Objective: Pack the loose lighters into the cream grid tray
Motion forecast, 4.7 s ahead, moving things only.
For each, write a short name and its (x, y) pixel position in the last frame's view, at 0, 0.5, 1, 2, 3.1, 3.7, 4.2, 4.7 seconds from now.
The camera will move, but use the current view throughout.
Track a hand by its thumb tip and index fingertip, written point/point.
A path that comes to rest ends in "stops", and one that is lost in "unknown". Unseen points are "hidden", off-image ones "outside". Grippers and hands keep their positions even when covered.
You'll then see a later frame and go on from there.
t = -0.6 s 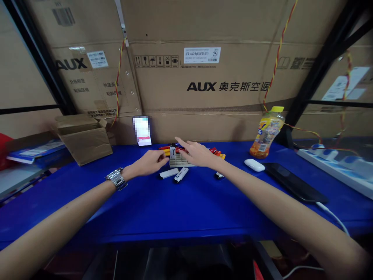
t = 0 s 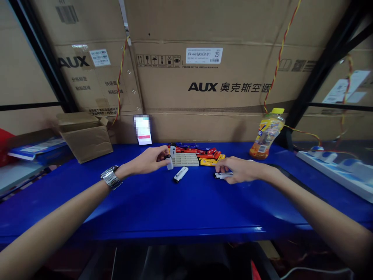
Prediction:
white lighter: (169, 163) (174, 149) (174, 156) (171, 153) (172, 153) hidden hidden hidden
white lighter: (223, 175) (196, 150) (198, 156) (199, 153) (183, 154) (173, 155) (173, 155) hidden
white lighter: (181, 174) (181, 174) (181, 174) (181, 174) (181, 174) (181, 174) (180, 175) (184, 147)
left hand: (170, 161)/(167, 159) (178, 147)/(176, 147) (175, 143)/(177, 160) (171, 142)/(176, 154) (171, 152)/(171, 158) (165, 160)/(167, 163) (165, 156)/(168, 160) (172, 146)/(175, 154)
right hand: (229, 178)/(219, 176) (190, 154)/(194, 153) (195, 146)/(194, 158) (199, 141)/(195, 150) (185, 148)/(184, 149) (177, 154)/(173, 150) (188, 176)/(181, 175) (187, 151)/(191, 150)

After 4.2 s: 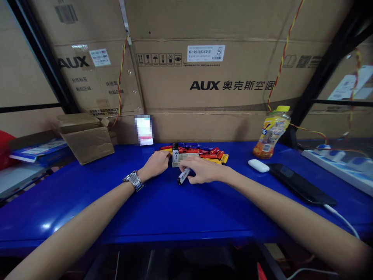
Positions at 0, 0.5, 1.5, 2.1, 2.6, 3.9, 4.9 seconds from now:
white lighter: (184, 176) (187, 147) (170, 152) (175, 159) stops
yellow lighter: hidden hidden hidden hidden hidden (227, 156) (221, 169)
yellow lighter: hidden hidden hidden hidden hidden (157, 166) (189, 172)
yellow lighter: hidden hidden hidden (212, 163) (212, 163) (196, 180) (205, 177)
left hand: (168, 156)/(170, 160) (175, 146)/(177, 154) (179, 150)/(170, 160) (174, 153)/(172, 160) (174, 155)/(172, 161) (157, 168)/(154, 171) (191, 180)/(189, 178)
right hand: (192, 177)/(184, 176) (191, 152)/(194, 150) (191, 156)/(194, 157) (204, 149)/(205, 150) (207, 154)/(205, 154) (198, 174)/(196, 169) (226, 172)/(218, 169)

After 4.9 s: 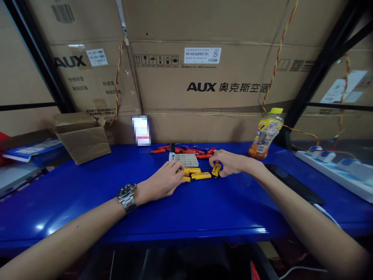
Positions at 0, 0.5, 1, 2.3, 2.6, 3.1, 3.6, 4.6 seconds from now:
yellow lighter: (216, 170) (206, 147) (198, 149) (199, 155) (197, 151) (178, 148) hidden hidden
yellow lighter: (185, 179) (176, 154) (183, 159) (175, 158) (173, 153) (167, 153) (171, 152) (177, 151)
left hand: (186, 180)/(185, 178) (186, 157)/(182, 153) (189, 155)/(189, 155) (189, 155)/(180, 162) (187, 149)/(177, 159) (171, 139)/(169, 149) (171, 145)/(169, 148) (174, 173)/(170, 174)
right hand: (222, 173)/(214, 169) (206, 154)/(205, 147) (193, 152)/(195, 150) (199, 144)/(199, 158) (197, 139)/(192, 150) (177, 144)/(176, 145) (181, 138)/(177, 143) (181, 148)/(178, 141)

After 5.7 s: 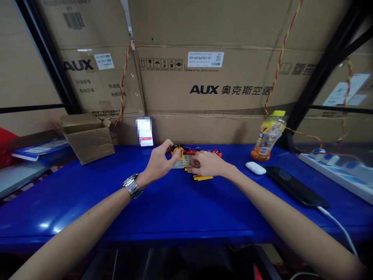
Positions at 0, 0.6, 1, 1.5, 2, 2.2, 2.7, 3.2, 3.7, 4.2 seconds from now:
yellow lighter: (176, 153) (170, 145) (172, 156) (174, 160) (172, 158) (172, 155) (173, 149) (179, 148) (185, 153) (181, 156)
yellow lighter: (191, 170) (191, 150) (197, 148) (202, 152) (201, 152) (196, 152) (182, 153) hidden hidden hidden
left hand: (179, 150)/(176, 151) (176, 144)/(174, 140) (173, 140)/(175, 161) (175, 149)/(172, 164) (172, 148)/(174, 164) (170, 143)/(176, 159) (170, 142)/(173, 149) (179, 152)/(180, 147) (172, 151)/(173, 146) (176, 154)/(178, 153)
right hand: (188, 168)/(195, 167) (189, 152)/(190, 150) (190, 148)/(194, 149) (201, 142)/(202, 154) (201, 140)/(199, 153) (193, 143)/(193, 151) (184, 152)/(182, 152) (188, 146)/(186, 143) (189, 148)/(190, 146) (187, 155)/(185, 150)

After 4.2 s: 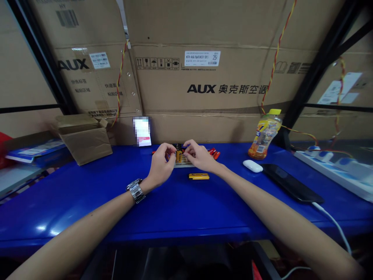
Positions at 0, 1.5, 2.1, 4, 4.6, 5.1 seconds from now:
yellow lighter: (199, 177) (203, 150) (183, 156) (179, 159) stops
left hand: (173, 153)/(175, 152) (170, 151)/(172, 152) (170, 151)/(172, 151) (163, 156)/(168, 151) (164, 159)/(170, 154) (168, 158)/(171, 154)
right hand: (185, 154)/(182, 150) (202, 138)/(200, 150) (182, 155)/(181, 152) (196, 150)/(191, 149) (186, 153)/(188, 152) (193, 154)/(190, 155)

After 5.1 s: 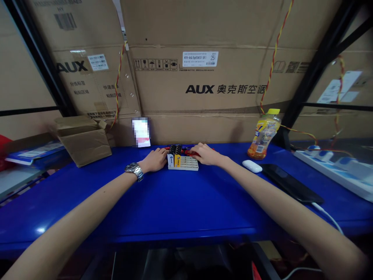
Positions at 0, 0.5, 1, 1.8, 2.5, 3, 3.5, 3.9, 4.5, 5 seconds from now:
red lighter: hidden (171, 187) (198, 181) (187, 168) (176, 168) stops
red lighter: hidden hidden hidden hidden hidden (163, 171) (171, 164) (167, 163) (165, 164) (164, 167)
red lighter: hidden (205, 160) (207, 161) (203, 164) (194, 169) (192, 155) (191, 153) (189, 154) (195, 158) (196, 157)
red lighter: hidden hidden hidden (213, 173) (213, 167) (213, 163) stops
cream grid tray: (184, 163) (184, 164) (184, 164) (179, 157) stops
left hand: (166, 159)/(170, 155) (164, 189)/(173, 184) (192, 182)/(198, 183) (183, 174)/(186, 166) (175, 172)/(174, 169) (171, 175)/(170, 162) (174, 166)/(174, 164) (177, 164)/(175, 159) (166, 148)/(166, 170) (165, 156)/(160, 172)
right hand: (192, 155)/(189, 156) (206, 160)/(205, 158) (211, 166)/(208, 159) (204, 174)/(200, 162) (191, 171)/(194, 168) (188, 158)/(191, 159) (183, 153)/(188, 156) (183, 152)/(186, 159) (192, 143)/(193, 160) (197, 148)/(195, 159)

